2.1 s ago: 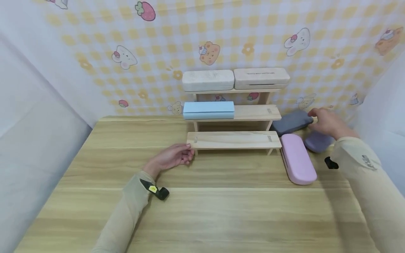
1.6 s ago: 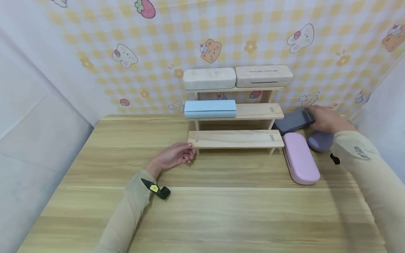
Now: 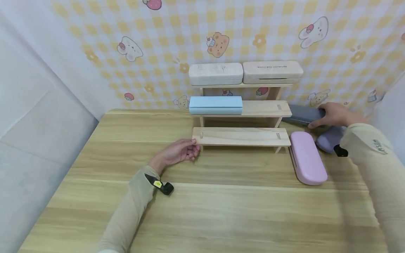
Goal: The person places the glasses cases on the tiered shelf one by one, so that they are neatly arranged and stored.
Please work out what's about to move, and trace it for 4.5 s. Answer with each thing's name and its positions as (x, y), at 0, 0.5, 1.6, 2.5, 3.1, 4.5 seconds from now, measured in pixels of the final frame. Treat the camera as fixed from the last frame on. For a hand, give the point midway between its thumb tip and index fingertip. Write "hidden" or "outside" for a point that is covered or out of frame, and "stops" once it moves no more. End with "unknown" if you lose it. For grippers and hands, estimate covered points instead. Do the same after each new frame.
dark gray glasses case: (306, 116) (312, 114) (316, 110) (283, 106) (273, 105) hidden
right hand: (313, 118) (323, 121) (330, 115) (296, 109) (283, 105) unknown

